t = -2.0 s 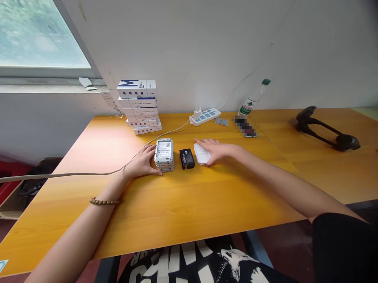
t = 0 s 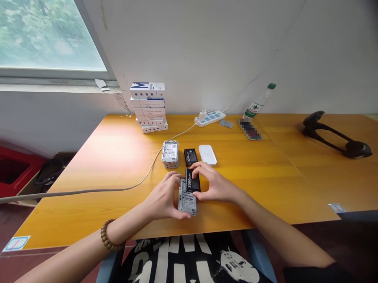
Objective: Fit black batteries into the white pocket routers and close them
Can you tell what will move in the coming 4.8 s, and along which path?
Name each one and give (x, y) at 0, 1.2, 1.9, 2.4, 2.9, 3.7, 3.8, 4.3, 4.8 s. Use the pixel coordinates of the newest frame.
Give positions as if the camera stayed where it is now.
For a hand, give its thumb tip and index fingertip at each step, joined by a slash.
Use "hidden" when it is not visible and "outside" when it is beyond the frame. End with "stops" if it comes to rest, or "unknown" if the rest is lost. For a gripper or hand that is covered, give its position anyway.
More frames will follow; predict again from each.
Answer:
white pocket router body: (187, 199) (190, 193) (191, 192) (192, 192) (191, 193) (189, 188) (188, 191) (184, 186) (186, 181)
black battery: (193, 180) (190, 191) (192, 190) hidden hidden hidden hidden hidden hidden
white router back cover: (207, 154) (207, 154) (204, 157) (193, 190) (192, 191) (190, 188) (189, 190) (185, 185) (186, 181)
left hand: (190, 220)/(183, 186) (192, 214)/(192, 180) (193, 216)/(193, 177) (191, 215)/(191, 175) (191, 213)/(192, 179) (189, 201)/(188, 173) (186, 186)/(183, 180) (178, 172)/(173, 184) (186, 183)/(181, 195)
right hand: (194, 193)/(194, 180) (199, 189)/(192, 186) (203, 175)/(200, 141) (197, 208)/(192, 180) (197, 211)/(189, 184) (190, 178)/(196, 184) (190, 182)/(194, 187) (184, 199)/(184, 197) (185, 192)/(184, 195)

